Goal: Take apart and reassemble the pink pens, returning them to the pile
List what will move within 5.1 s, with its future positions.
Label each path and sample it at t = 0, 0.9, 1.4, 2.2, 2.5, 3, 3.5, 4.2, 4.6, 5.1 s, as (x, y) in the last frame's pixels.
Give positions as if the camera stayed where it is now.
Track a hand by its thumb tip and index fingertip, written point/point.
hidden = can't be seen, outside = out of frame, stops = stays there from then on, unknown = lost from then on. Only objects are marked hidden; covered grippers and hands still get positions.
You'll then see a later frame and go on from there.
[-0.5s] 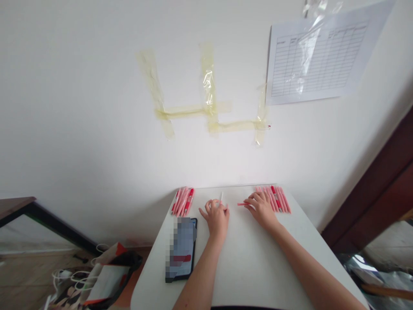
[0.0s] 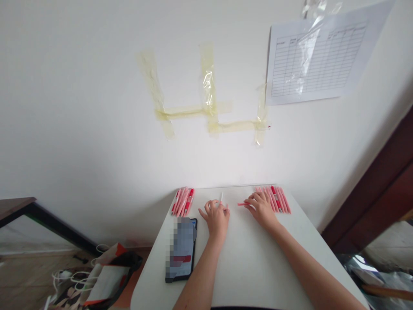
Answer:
thin white pen refill: (222, 197) (222, 197) (222, 197) (222, 197) (222, 197) (222, 197) (222, 197) (221, 197) (226, 194) (237, 205)
left hand: (226, 209)/(226, 211) (233, 215)/(234, 215) (232, 215)/(233, 214) (231, 212)/(231, 211) (232, 212)/(231, 211) (229, 210)/(229, 208) (220, 206)/(219, 205) (219, 205)/(218, 209) (220, 205)/(220, 205) (227, 208)/(229, 208)
right hand: (246, 204)/(244, 202) (244, 207)/(240, 206) (247, 205)/(243, 204) (247, 205)/(244, 203) (247, 204)/(243, 202) (246, 205)/(240, 207) (245, 208)/(236, 206) (242, 208)/(238, 206) (243, 206)/(238, 199) (243, 205)/(239, 201)

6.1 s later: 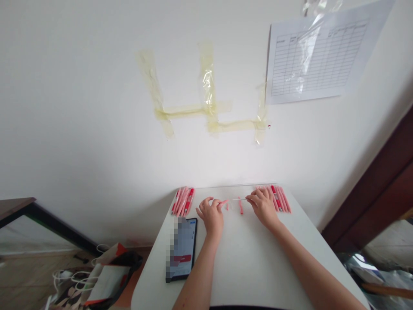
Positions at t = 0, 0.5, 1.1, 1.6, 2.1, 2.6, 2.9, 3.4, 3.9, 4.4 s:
pink pen barrel: (222, 203) (218, 202) (218, 203) (219, 203) (220, 203) (226, 205) (230, 205) (230, 205) (231, 206) (227, 204)
thin white pen refill: (239, 199) (236, 210) stops
left hand: (218, 206)/(221, 203) (216, 205)/(217, 204) (218, 205)/(217, 205) (218, 205)/(218, 206) (218, 205)/(218, 206) (225, 206)/(225, 205) (224, 208)/(228, 207) (224, 207)/(228, 206) (226, 207)/(230, 206) (224, 206)/(226, 205)
right hand: (249, 199)/(246, 198) (247, 200)/(240, 202) (238, 202)/(235, 206) (237, 201)/(234, 206) (239, 199)/(235, 203) (238, 204)/(233, 200) (237, 206)/(232, 203) (238, 205)/(233, 202) (237, 207)/(232, 205) (239, 205)/(234, 202)

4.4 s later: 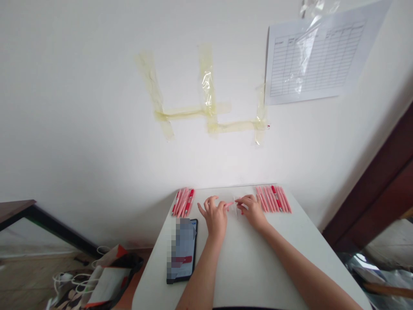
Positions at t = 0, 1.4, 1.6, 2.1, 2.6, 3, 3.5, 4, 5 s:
left hand: (224, 206)/(226, 206) (220, 206)/(218, 209) (222, 207)/(219, 211) (221, 205)/(220, 211) (226, 209)/(227, 210) (233, 217)/(231, 216) (228, 213)/(230, 214) (224, 210)/(226, 210) (224, 210)/(228, 209)
right hand: (240, 205)/(235, 202) (233, 219)/(231, 215) (235, 218)/(231, 214) (234, 217)/(232, 214) (240, 205)/(239, 205) (239, 208)/(238, 210) (240, 212)/(235, 213) (242, 213)/(234, 217) (243, 204)/(237, 206)

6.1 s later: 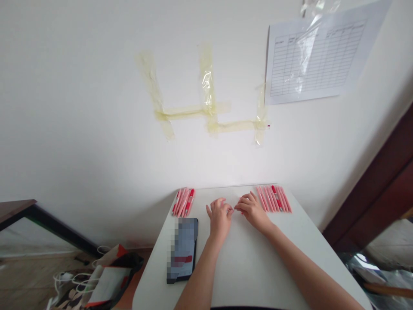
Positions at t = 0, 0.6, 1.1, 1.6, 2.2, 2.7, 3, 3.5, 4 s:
thin white pen refill: (234, 209) (233, 208) (233, 207) (235, 204) (236, 203) (238, 200) (238, 201) stops
left hand: (230, 211)/(232, 211) (225, 211)/(229, 210) (226, 209)/(228, 209) (221, 206)/(221, 205) (219, 208)/(219, 211) (219, 209)/(220, 207) (220, 209)/(221, 207) (223, 209)/(224, 207) (225, 209)/(226, 207)
right hand: (240, 208)/(234, 209) (240, 206)/(236, 202) (242, 203)/(238, 205) (243, 201)/(241, 202) (244, 201)/(242, 201) (247, 199)/(244, 198) (246, 199)/(243, 199) (243, 202)/(240, 201) (241, 203)/(238, 198)

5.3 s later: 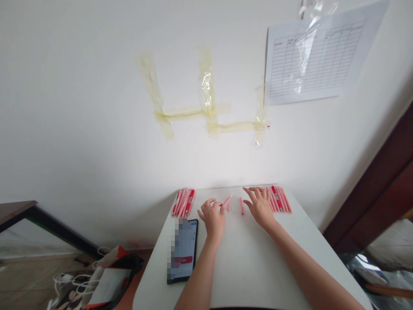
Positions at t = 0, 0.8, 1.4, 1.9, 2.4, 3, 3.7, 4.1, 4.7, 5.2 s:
thin white pen refill: (230, 196) (220, 198) stops
left hand: (222, 208)/(223, 207) (219, 207)/(218, 212) (224, 209)/(223, 207) (227, 210)/(228, 210) (225, 209)/(226, 209) (226, 208)/(227, 207) (230, 209)/(231, 208) stops
right hand: (245, 199)/(243, 189) (243, 203)/(240, 199) (238, 210)/(230, 208) (239, 210)/(231, 209) (236, 211)/(231, 212) (241, 203)/(238, 204) (241, 204)/(238, 204) (240, 205)/(237, 206) stops

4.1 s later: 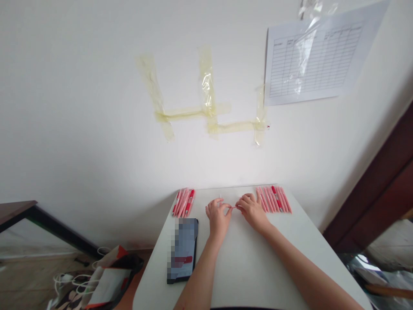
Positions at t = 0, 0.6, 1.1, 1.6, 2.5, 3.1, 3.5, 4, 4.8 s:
pink and red pen section: hidden hidden hidden (242, 209) (241, 202) (238, 204) (238, 204) (240, 199) (241, 198)
small pink pen tip: (232, 207) (232, 206) (232, 206) (228, 205) (228, 205) (232, 207) (232, 207) (236, 198) (236, 198)
left hand: (230, 209)/(232, 209) (232, 209)/(233, 208) (231, 209)/(232, 208) (227, 208)/(228, 206) (226, 208)/(228, 206) (229, 209)/(230, 208) (229, 207)/(228, 202) (224, 210)/(223, 204) (220, 206)/(220, 209)
right hand: (240, 205)/(237, 206) (238, 206)/(236, 208) (237, 207)/(235, 206) (247, 205)/(239, 206) (243, 201)/(240, 201) (240, 205)/(235, 203) (239, 205)/(235, 204) (241, 202)/(238, 199) (242, 201)/(238, 197)

